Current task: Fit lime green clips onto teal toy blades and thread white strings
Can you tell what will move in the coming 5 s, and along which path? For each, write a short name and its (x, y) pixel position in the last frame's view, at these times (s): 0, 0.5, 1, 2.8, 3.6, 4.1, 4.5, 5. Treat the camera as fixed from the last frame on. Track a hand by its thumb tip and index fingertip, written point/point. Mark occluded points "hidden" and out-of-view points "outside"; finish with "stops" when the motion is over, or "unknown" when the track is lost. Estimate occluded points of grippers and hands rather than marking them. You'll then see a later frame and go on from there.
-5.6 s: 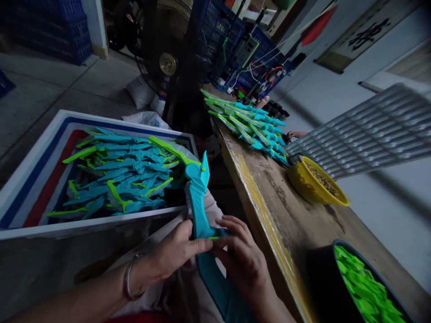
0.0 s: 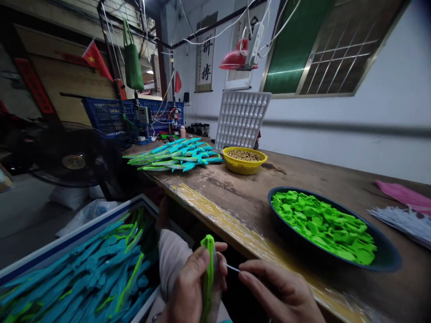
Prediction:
teal toy bow with lime green blades: (209, 289) (215, 289) (219, 297) outside outside outside outside hidden
white string: (232, 268) (220, 252) (224, 253) (61, 316) outside outside hidden outside
left hand: (210, 248)/(224, 248) (217, 247)/(226, 246) (225, 252)/(234, 253) (47, 289)/(57, 306) outside outside outside unknown
right hand: (240, 275)/(236, 279) (228, 257)/(224, 266) (231, 257)/(228, 267) (51, 322)/(74, 310) outside outside outside unknown

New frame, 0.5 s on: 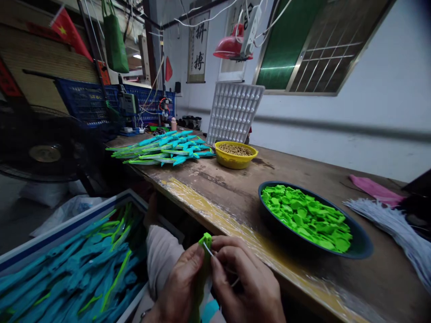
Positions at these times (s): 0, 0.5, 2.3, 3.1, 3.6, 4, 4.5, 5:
teal toy bow with lime green blades: (205, 292) (209, 300) outside outside hidden hidden hidden hidden
white string: (210, 252) (215, 253) outside hidden hidden hidden hidden outside
left hand: (208, 246)/(217, 244) (215, 250)/(225, 251) outside unknown
right hand: (219, 257)/(215, 267) (222, 256)/(219, 268) outside unknown

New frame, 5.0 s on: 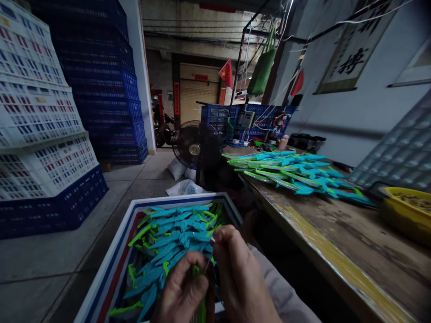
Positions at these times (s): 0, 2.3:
right hand: (220, 248)/(216, 253) (228, 289)/(224, 299)

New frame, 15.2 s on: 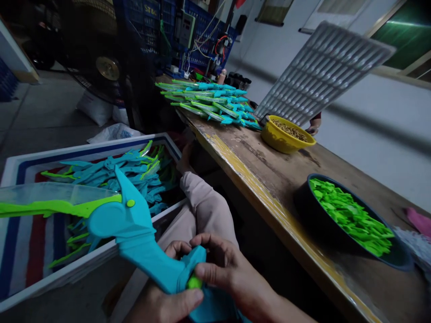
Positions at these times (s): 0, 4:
teal toy bow with lime green blades: (187, 276) (241, 266)
left hand: (201, 288)/(193, 253) (285, 229)/(279, 235)
right hand: (196, 273)/(192, 245) (375, 294)/(364, 293)

